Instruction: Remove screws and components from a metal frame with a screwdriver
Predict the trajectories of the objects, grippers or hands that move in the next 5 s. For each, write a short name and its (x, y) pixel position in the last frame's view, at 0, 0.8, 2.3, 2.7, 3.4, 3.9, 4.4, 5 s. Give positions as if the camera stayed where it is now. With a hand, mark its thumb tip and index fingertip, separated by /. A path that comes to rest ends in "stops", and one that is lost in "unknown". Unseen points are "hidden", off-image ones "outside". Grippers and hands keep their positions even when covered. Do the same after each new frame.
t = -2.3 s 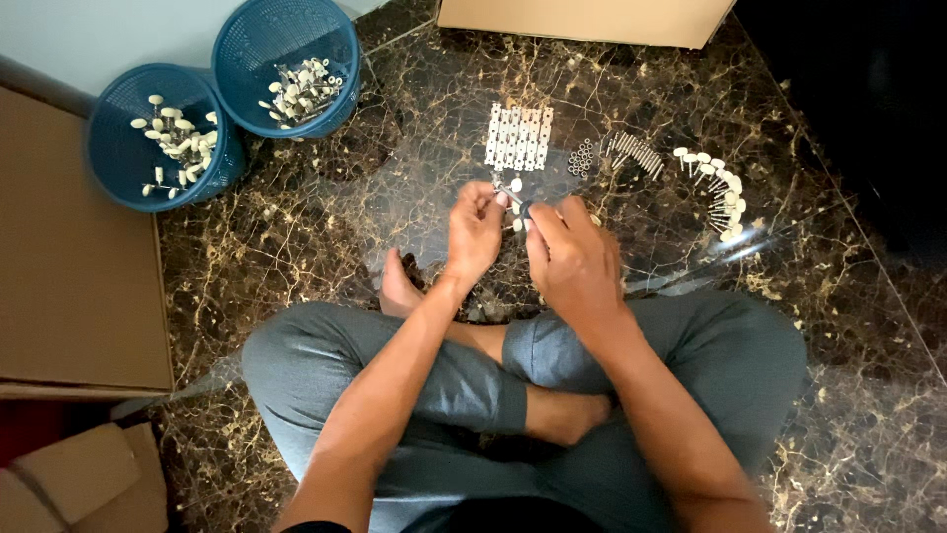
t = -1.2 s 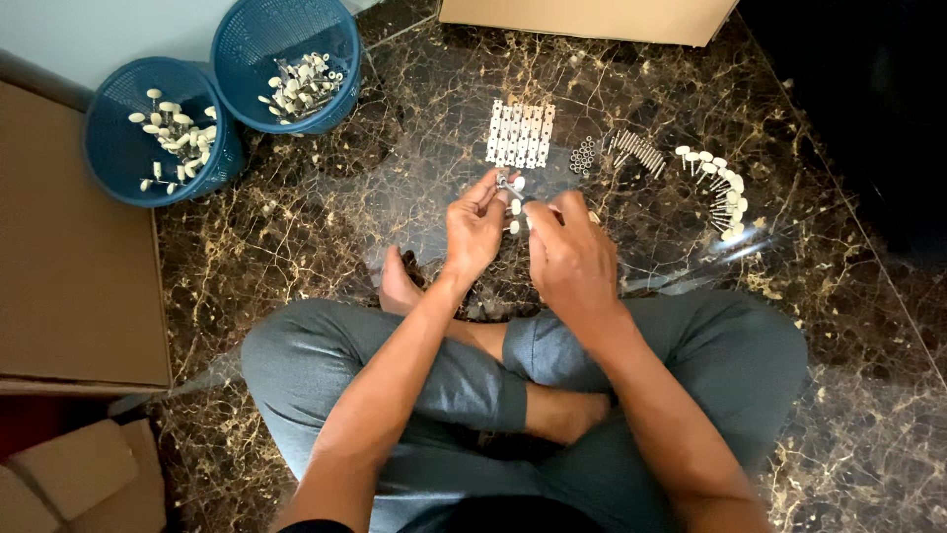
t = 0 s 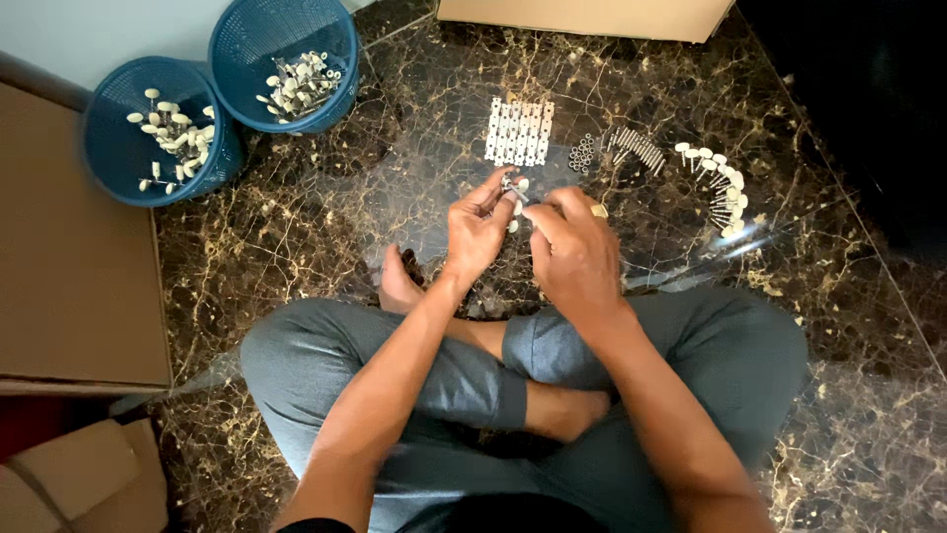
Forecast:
metal tuner frame with white pegs: (507, 203) (504, 205) (502, 207) (505, 210) (516, 241) (517, 244) (517, 247) (520, 238)
black-handled screwdriver: (528, 204) (528, 206) (530, 203) (546, 174) (542, 214) (537, 220) (536, 215) (579, 176)
tuning peg with white knob: (522, 184) (520, 187) (520, 186) (518, 188) hidden hidden hidden (542, 222)
left hand: (512, 194)/(512, 166) (512, 196)/(515, 169) (504, 195)/(502, 173) (501, 193)/(501, 175) (527, 215)/(529, 202) (526, 222)/(526, 207) stops
right hand: (538, 218)/(526, 216) (529, 222)/(539, 217) (542, 212)/(532, 202) (573, 202)/(556, 181) (544, 211)/(531, 199) (542, 214)/(532, 201) (547, 213)/(538, 204) (573, 197)/(580, 189)

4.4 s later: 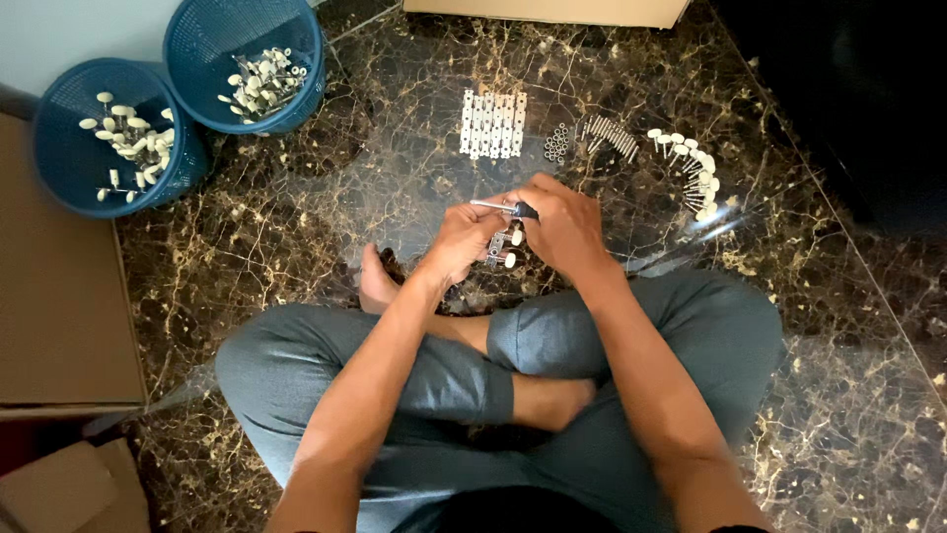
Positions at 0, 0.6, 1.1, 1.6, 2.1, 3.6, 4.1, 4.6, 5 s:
metal tuner frame with white pegs: (496, 241) (498, 232) (501, 227) (502, 227) (501, 229) (510, 218) (502, 214) stops
black-handled screwdriver: (513, 209) (554, 167) (590, 145) (589, 138) (596, 142) (579, 162) (630, 129) (613, 137) (610, 145)
tuning peg with white knob: hidden (520, 216) (522, 208) (523, 209) (524, 211) (528, 204) (521, 193) stops
left hand: (504, 219)/(507, 204) (500, 221)/(507, 202) (503, 214)/(508, 195) (505, 214)/(508, 194) (505, 217)/(511, 197) (513, 210)/(520, 182) (506, 204)/(508, 181) stops
right hand: (523, 206)/(514, 197) (549, 189)/(555, 181) (578, 166)/(578, 166) (575, 162)/(575, 162) (579, 163)/(580, 159) (540, 186)/(535, 181) (625, 151)/(621, 147) (614, 153)/(613, 149) (604, 162)/(611, 172)

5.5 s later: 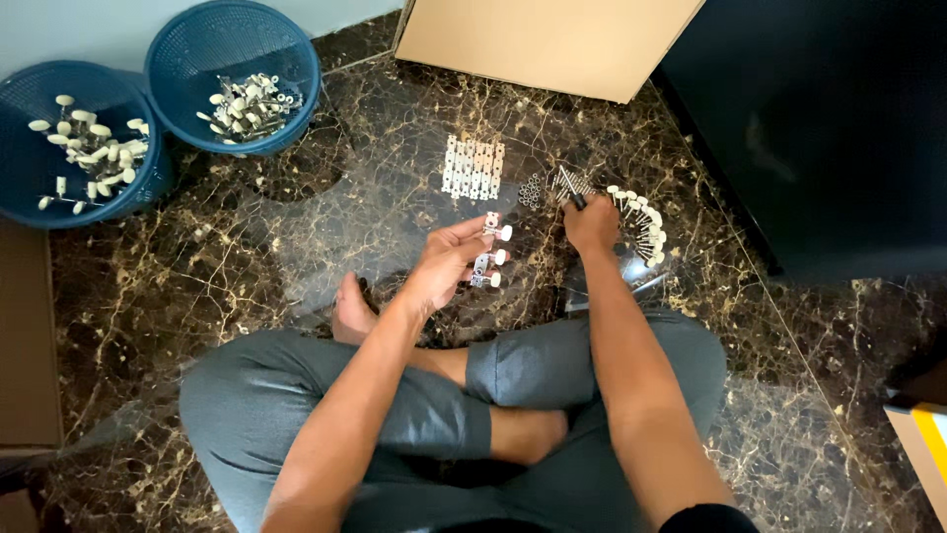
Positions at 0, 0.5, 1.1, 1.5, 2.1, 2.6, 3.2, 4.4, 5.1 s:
black-handled screwdriver: (574, 194) (580, 185) (544, 221) (547, 217) (548, 218) (559, 212) (671, 182) (650, 186) (537, 232)
tuning peg with white knob: (503, 232) (503, 231) (510, 236) (510, 237) (507, 237) (514, 224) (657, 202) hidden hidden
right hand: (569, 206)/(577, 222) (574, 195)/(576, 213) (515, 226)/(511, 235) (509, 233)/(513, 237) (505, 236)/(504, 230) (513, 232)/(517, 220) (659, 203)/(658, 199) (647, 202)/(652, 203) (519, 253)/(519, 247)

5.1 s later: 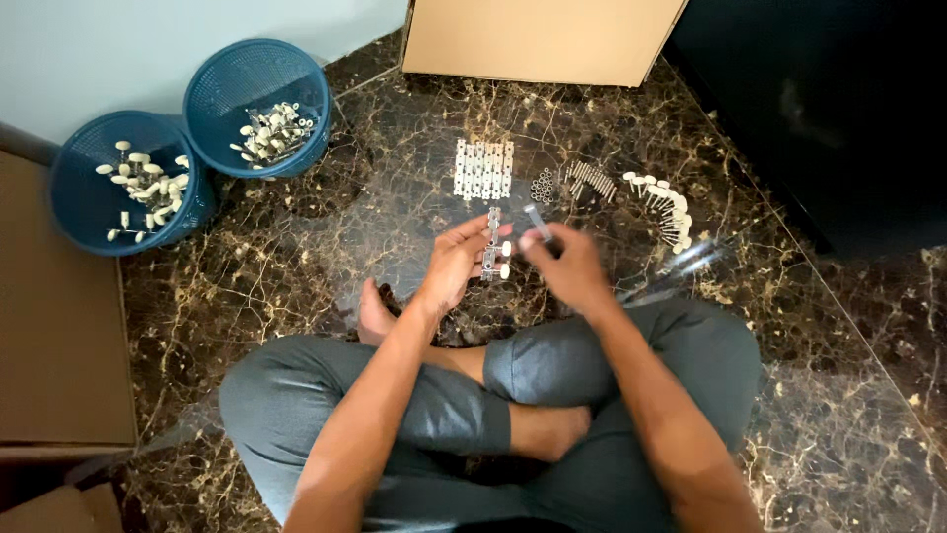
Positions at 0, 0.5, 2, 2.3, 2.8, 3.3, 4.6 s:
metal tuner frame with white pegs: (491, 244) (493, 233) (460, 213) (460, 214) (461, 214) (460, 216) (470, 231)
black-handled screwdriver: (542, 228) (534, 214) (501, 241) (499, 241) (500, 242) (488, 242) (496, 244)
left hand: (488, 232)/(495, 216) (482, 226)/(483, 208) (471, 218)/(466, 195) (469, 219)/(464, 197) (472, 218)/(466, 195) (462, 226)/(460, 205) (478, 235)/(480, 216)
right hand: (524, 250)/(525, 245) (504, 234)/(508, 228) (502, 246)/(500, 228) (499, 247)/(500, 233) (498, 246)/(500, 239) (498, 250)/(487, 249) (497, 252)/(502, 244)

